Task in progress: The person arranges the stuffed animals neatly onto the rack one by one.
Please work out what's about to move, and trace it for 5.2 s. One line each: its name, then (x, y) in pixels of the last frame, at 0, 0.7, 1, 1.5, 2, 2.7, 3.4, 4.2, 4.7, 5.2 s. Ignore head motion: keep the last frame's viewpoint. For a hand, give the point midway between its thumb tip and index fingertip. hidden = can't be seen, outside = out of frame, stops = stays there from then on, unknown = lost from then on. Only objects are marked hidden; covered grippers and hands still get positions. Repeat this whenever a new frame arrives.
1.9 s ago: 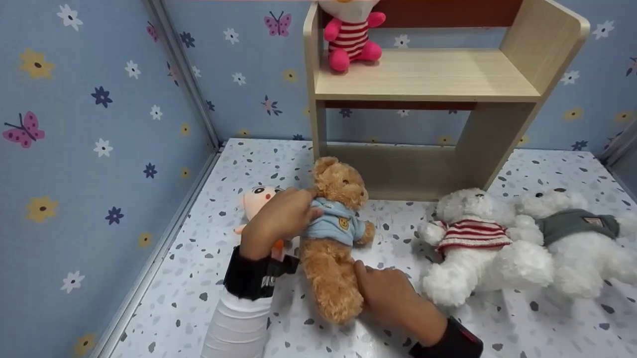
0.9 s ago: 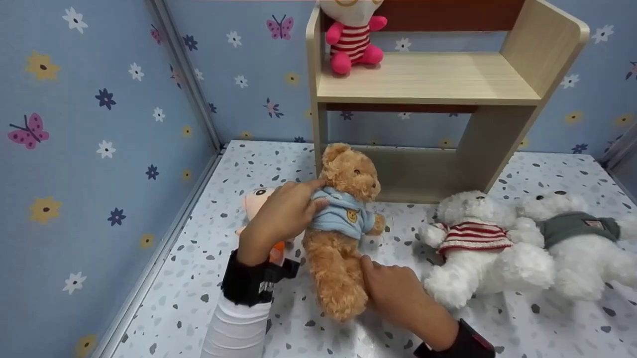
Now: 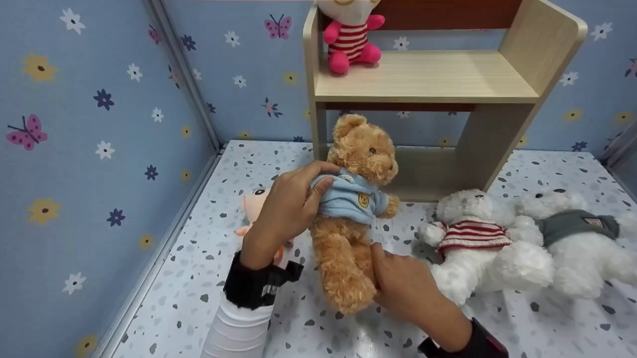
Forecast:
brown teddy bear in blue shirt: (350, 204) (353, 203) (353, 202) (355, 199) (356, 198) (356, 192) (359, 195) (370, 206) (381, 214) (383, 217)
left hand: (330, 170) (330, 170) (329, 170) (327, 166) (325, 165) (317, 159) (317, 160) (324, 166) (339, 179) (343, 183)
right hand: (371, 271) (371, 267) (373, 266) (365, 264) (364, 259) (365, 254) (391, 228) (410, 199) (412, 202) (414, 202)

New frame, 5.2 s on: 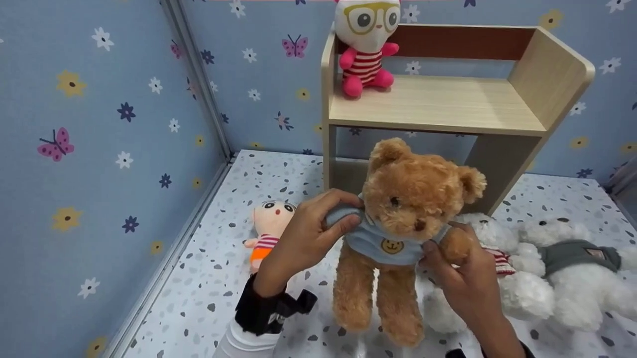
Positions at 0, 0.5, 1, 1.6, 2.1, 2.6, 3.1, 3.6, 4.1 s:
brown teddy bear in blue shirt: (391, 243) (397, 229) (401, 209) (413, 187) (425, 165) (463, 99) (466, 63) (467, 43) (460, 38)
left hand: (354, 209) (359, 198) (367, 178) (375, 158) (380, 149) (374, 166) (378, 221) (370, 267) (375, 272)
right hand: (422, 229) (429, 216) (430, 185) (433, 158) (449, 130) (498, 67) (504, 31) (501, 19) (493, 14)

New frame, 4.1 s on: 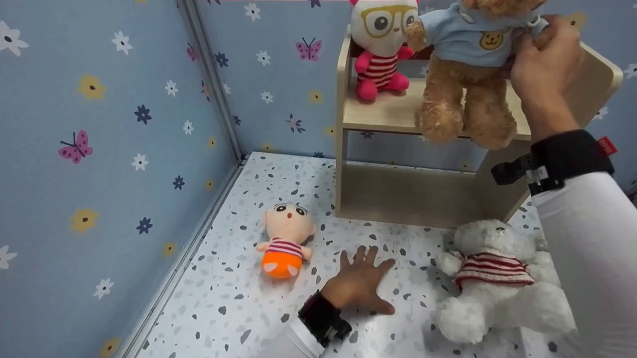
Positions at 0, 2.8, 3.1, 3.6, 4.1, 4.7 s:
brown teddy bear in blue shirt: (481, 42) (465, 45) stops
right hand: (516, 18) (490, 65) (494, 73) (493, 105) (464, 178) (431, 222)

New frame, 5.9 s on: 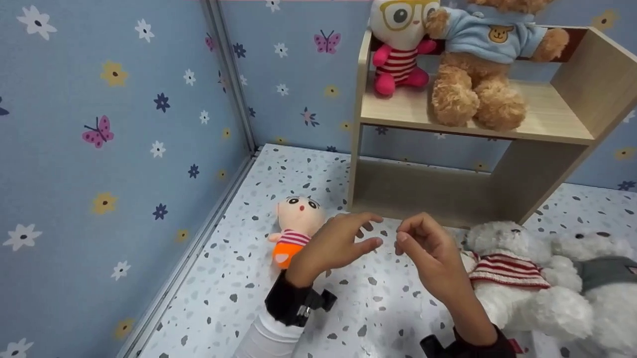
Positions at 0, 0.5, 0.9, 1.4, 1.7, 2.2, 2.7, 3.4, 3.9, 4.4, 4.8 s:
left hand: (375, 227) (362, 214) (345, 201) (327, 193) (313, 191) (294, 195) (284, 205) (284, 212) (281, 213) (282, 224) (285, 231)
right hand: (391, 231) (386, 231) (375, 233) (358, 238) (343, 246) (329, 255) (318, 253) (315, 248) (310, 250) stops

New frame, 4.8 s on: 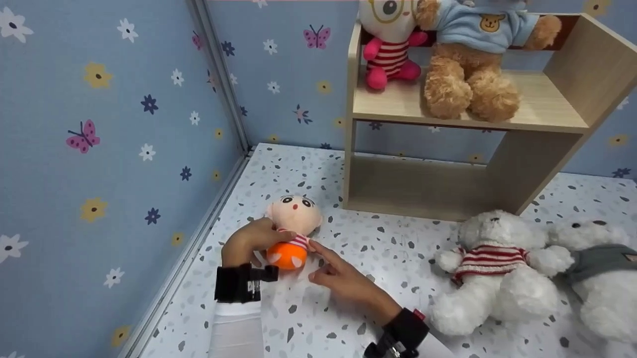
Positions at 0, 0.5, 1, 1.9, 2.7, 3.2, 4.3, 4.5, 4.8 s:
boy doll with orange shorts: (293, 231) (293, 231) (294, 231) (295, 233) (295, 235) (297, 235) (303, 229) (304, 227) (305, 225)

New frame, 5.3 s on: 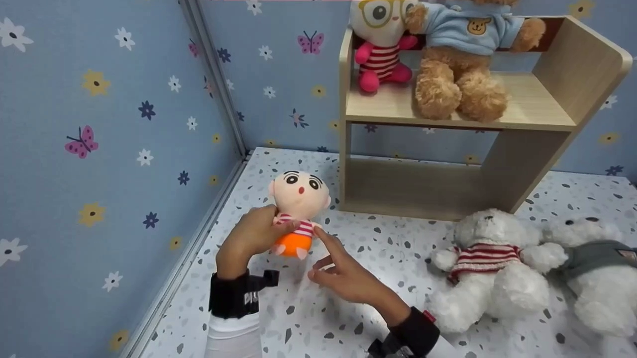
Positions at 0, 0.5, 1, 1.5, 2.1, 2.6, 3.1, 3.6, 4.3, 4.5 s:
boy doll with orange shorts: (298, 215) (302, 207) (309, 201) (315, 197) (320, 194) (327, 193) (333, 193) (341, 194) (345, 195) (347, 196)
left hand: (287, 217) (293, 211) (296, 207) (301, 203) (306, 200) (314, 200) (319, 201) (324, 200) (327, 203) (328, 203)
right hand: (304, 244) (309, 236) (316, 230) (322, 225) (328, 221) (335, 218) (341, 216) (350, 214) (357, 213) (358, 213)

